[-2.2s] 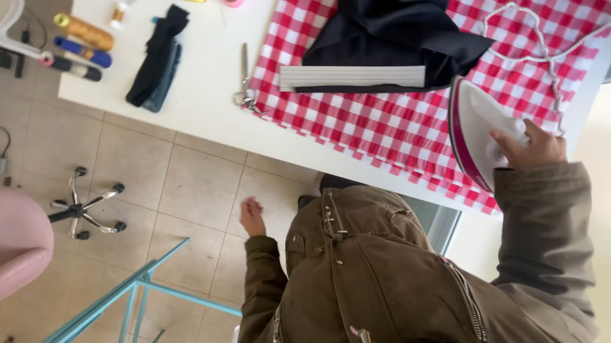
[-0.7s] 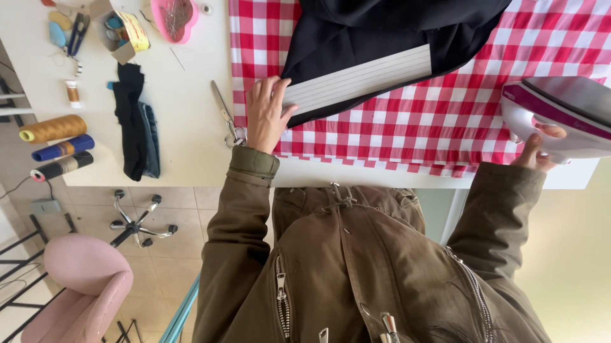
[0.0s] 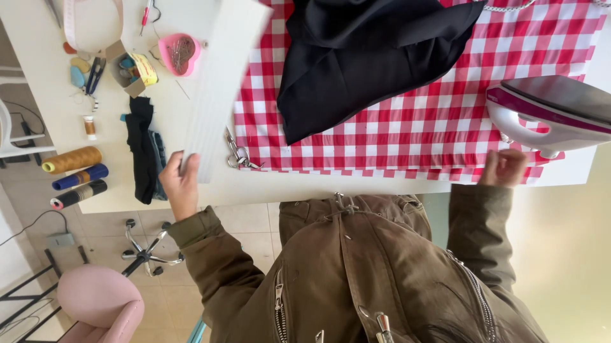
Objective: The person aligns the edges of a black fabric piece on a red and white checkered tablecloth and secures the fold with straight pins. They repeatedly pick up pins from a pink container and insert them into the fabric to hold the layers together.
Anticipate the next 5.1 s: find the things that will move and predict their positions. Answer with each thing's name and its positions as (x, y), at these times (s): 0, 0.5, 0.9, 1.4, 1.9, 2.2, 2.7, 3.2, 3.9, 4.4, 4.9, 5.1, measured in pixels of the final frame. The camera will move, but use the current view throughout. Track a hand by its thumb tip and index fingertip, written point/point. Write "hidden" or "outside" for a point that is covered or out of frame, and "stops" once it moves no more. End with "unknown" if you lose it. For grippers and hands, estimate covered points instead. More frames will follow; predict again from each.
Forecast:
long grey striped ruler: (221, 88) (214, 104) stops
black fabric piece: (370, 55) (370, 55) (365, 60) (363, 64) (362, 65) (363, 63) (365, 62) (362, 62) (351, 62) (363, 49) stops
left hand: (203, 156)/(201, 160) (209, 155)/(194, 147) (305, 140)/(300, 128) (299, 136)/(304, 130) (305, 136)/(306, 124) (301, 124)/(298, 115) (295, 116)/(288, 114) (294, 118)/(286, 117) (319, 143)/(304, 118) (323, 145)/(308, 118) stops
right hand: (491, 153)/(504, 153) (428, 140)/(434, 138) (344, 133)/(335, 125) (339, 126)/(332, 119) (331, 118)/(332, 116) (328, 108)/(330, 107) (326, 104)/(330, 102) (325, 105)/(328, 103) (321, 139)/(316, 114) (323, 142)/(318, 115) (322, 143)/(318, 115) (336, 137)/(335, 113)

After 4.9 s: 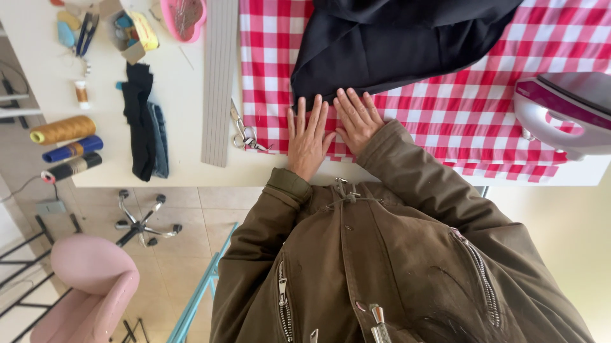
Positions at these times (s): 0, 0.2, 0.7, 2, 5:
white and magenta steam iron: (566, 111) (566, 111) (566, 111) (532, 94) hidden
left hand: (335, 133)/(325, 102) (336, 133)/(326, 103) (361, 138)/(365, 104) (376, 128)/(370, 100) (168, 40)/(167, 44)
right hand: (337, 130)/(337, 99) (354, 125)/(355, 98) (525, 149)/(577, 138) (541, 110)/(552, 71) outside

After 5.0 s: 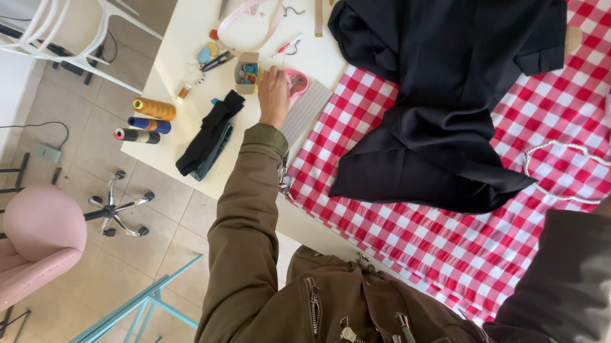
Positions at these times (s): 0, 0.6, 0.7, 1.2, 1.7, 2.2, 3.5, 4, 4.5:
black fabric piece: (439, 119) (439, 119) (439, 119) (439, 119) (439, 119) (441, 180) (442, 180) (447, 181) (448, 183)
left hand: (287, 83)/(286, 85) (357, 147)/(355, 146) (383, 190)/(381, 187) (390, 231)/(388, 229) (380, 213)/(380, 209) (388, 202)/(395, 197) (384, 202)/(394, 193) (389, 211)/(395, 198) (371, 192)/(375, 186)
right hand: (605, 165)/outside (461, 203)/(460, 194) (417, 202)/(420, 189) (397, 233)/(398, 228) (413, 227)/(414, 224) (411, 208)/(412, 206) (412, 198)/(415, 197) (399, 198)/(401, 194) (397, 193)/(398, 191)

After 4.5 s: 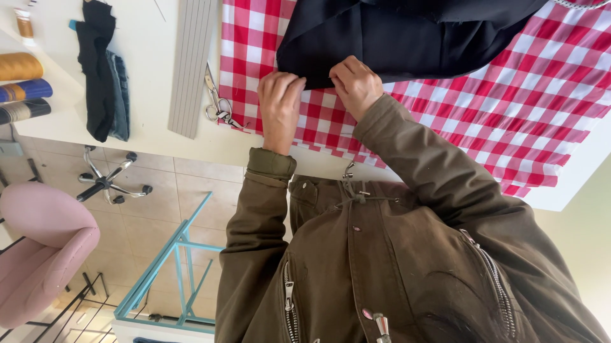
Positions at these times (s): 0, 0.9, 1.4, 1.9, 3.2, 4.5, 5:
black fabric piece: (396, 38) (396, 38) (398, 38) (400, 38) (409, 32) (397, 51) (397, 51)
silver straight pin: hidden hidden hidden hidden (306, 78) hidden (297, 88)
left hand: (302, 87)/(302, 78) (291, 84)/(278, 76) (290, 82)/(281, 80) (293, 81)/(277, 75) (302, 78)/(289, 76) (340, 117)/(320, 82) (316, 137)/(306, 113)
right hand: (335, 77)/(335, 74) (338, 77)/(337, 74) (310, 79)/(309, 75) (310, 80)/(311, 76) (312, 80)/(314, 73) (348, 138)/(352, 129) (361, 128)/(363, 125)

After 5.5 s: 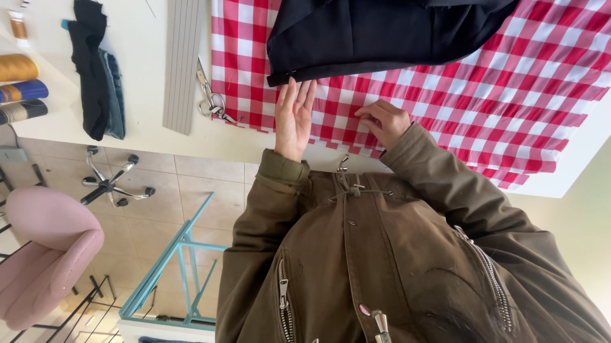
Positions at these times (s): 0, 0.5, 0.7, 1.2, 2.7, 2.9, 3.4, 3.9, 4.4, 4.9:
black fabric piece: (380, 32) (382, 31) (381, 30) (386, 25) (387, 19) (379, 27) stops
pink heart-shaped pin container: hidden hidden hidden hidden outside outside outside (233, 81) (250, 81) (250, 81)
silver straight pin: hidden (362, 121) (353, 109) (328, 73) hidden hidden hidden hidden hidden hidden
left hand: (289, 84)/(294, 67) (290, 77)/(294, 60) (289, 78)/(293, 61) (299, 76)/(305, 65) (282, 81)/(280, 72) (189, 47)/(175, 29) outside (249, 87)/(199, 68) (243, 86)/(235, 88) (257, 88)/(246, 88)
right hand: (362, 120)/(360, 113) (367, 121)/(371, 115) (374, 116)/(373, 111) (336, 72)/(335, 67) (340, 72)/(339, 69) (363, 92)/(363, 86) (446, 119)/(447, 119) (497, 144)/(497, 139) (501, 151)/(511, 144) (489, 132)/(494, 130)

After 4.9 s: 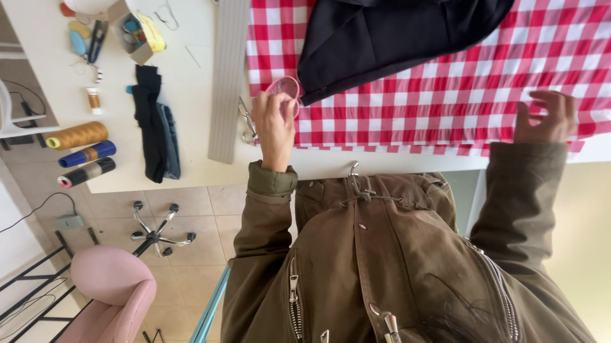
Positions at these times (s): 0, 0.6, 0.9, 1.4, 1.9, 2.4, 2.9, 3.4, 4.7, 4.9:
black fabric piece: (393, 36) (393, 36) (393, 36) (393, 36) (393, 36) (412, 30) stops
silver straight pin: hidden hidden (394, 115) (398, 116) (382, 98) (364, 79) stops
left hand: (295, 100)/(286, 102) (387, 119)/(384, 117) (385, 120)/(385, 115) (395, 123)/(395, 116) (325, 106)/(325, 92) (341, 88)/(345, 80) (340, 90)/(343, 84) (346, 88)/(347, 87) (348, 86)/(348, 94) (337, 87)/(339, 86)
right hand: (525, 105)/(530, 101) (427, 114)/(429, 110) (409, 119)/(409, 114) (403, 119)/(403, 110) (424, 98)/(426, 92) (373, 77)/(373, 74) stops

